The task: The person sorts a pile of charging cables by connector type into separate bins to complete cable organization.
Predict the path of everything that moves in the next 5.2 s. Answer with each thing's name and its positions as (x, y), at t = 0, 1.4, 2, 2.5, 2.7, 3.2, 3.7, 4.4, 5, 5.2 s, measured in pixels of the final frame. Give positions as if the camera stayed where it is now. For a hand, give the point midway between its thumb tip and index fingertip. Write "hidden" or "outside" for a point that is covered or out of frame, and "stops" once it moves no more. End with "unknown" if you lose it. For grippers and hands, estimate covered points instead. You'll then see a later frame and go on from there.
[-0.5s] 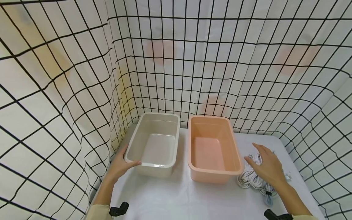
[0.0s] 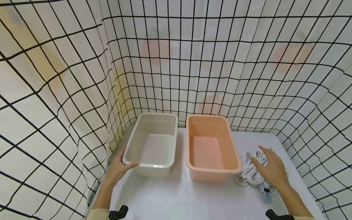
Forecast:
light blue coiled cable: hidden (264, 168) (264, 165) (262, 160) (260, 154) (251, 142) (235, 130) (204, 123) (179, 121) (170, 122)
right hand: (257, 152) (266, 168) (265, 165) (263, 161) (261, 156) (251, 142) (236, 132) (205, 124) (180, 122) (172, 123)

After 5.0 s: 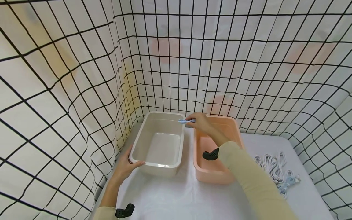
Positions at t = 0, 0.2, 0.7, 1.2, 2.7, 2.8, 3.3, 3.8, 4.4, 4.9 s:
light blue coiled cable: (187, 121) (179, 122) (169, 137) stops
right hand: (188, 123) (180, 123) (174, 115) (179, 120) (208, 134) (212, 135) (226, 136) (247, 140) (261, 145) (275, 154)

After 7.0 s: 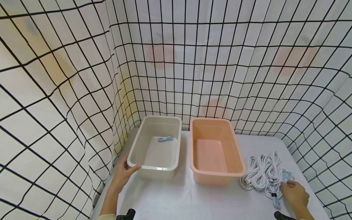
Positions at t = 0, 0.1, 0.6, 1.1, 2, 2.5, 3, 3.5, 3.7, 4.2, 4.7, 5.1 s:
light blue coiled cable: (287, 176) (287, 176) (285, 167) (277, 154) (245, 133) (226, 129) (207, 127) (186, 123) (175, 124) (162, 147) stops

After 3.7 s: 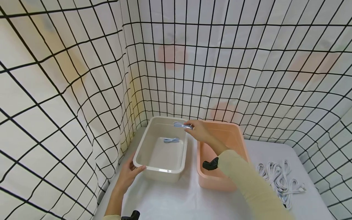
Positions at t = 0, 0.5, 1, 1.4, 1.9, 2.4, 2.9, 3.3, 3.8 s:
light blue coiled cable: (183, 126) (168, 149) stops
right hand: (187, 127) (180, 126) (188, 128) (193, 129) (207, 130) (218, 136) (229, 141) (243, 147) (270, 159)

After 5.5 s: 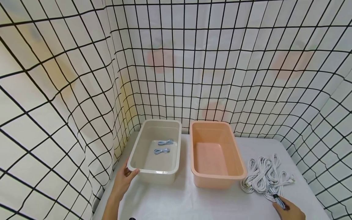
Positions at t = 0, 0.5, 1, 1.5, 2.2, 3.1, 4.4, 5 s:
light blue cable with black strap: hidden (279, 192) (281, 181) (276, 162) (247, 142) (217, 132) (187, 131) (173, 130)

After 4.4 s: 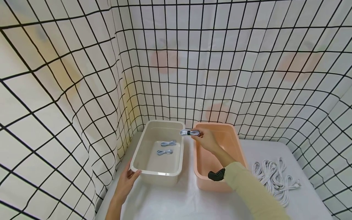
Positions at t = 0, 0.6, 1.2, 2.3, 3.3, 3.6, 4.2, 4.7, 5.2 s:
light blue cable with black strap: (190, 133) (176, 131) (172, 160) stops
left hand: (139, 163) (140, 163) (139, 163) (135, 159) (143, 152) (146, 151) (158, 146) (167, 146) (173, 146)
right hand: (194, 133) (180, 132) (180, 129) (191, 130) (198, 130) (200, 130) (205, 130) (212, 131) (217, 132)

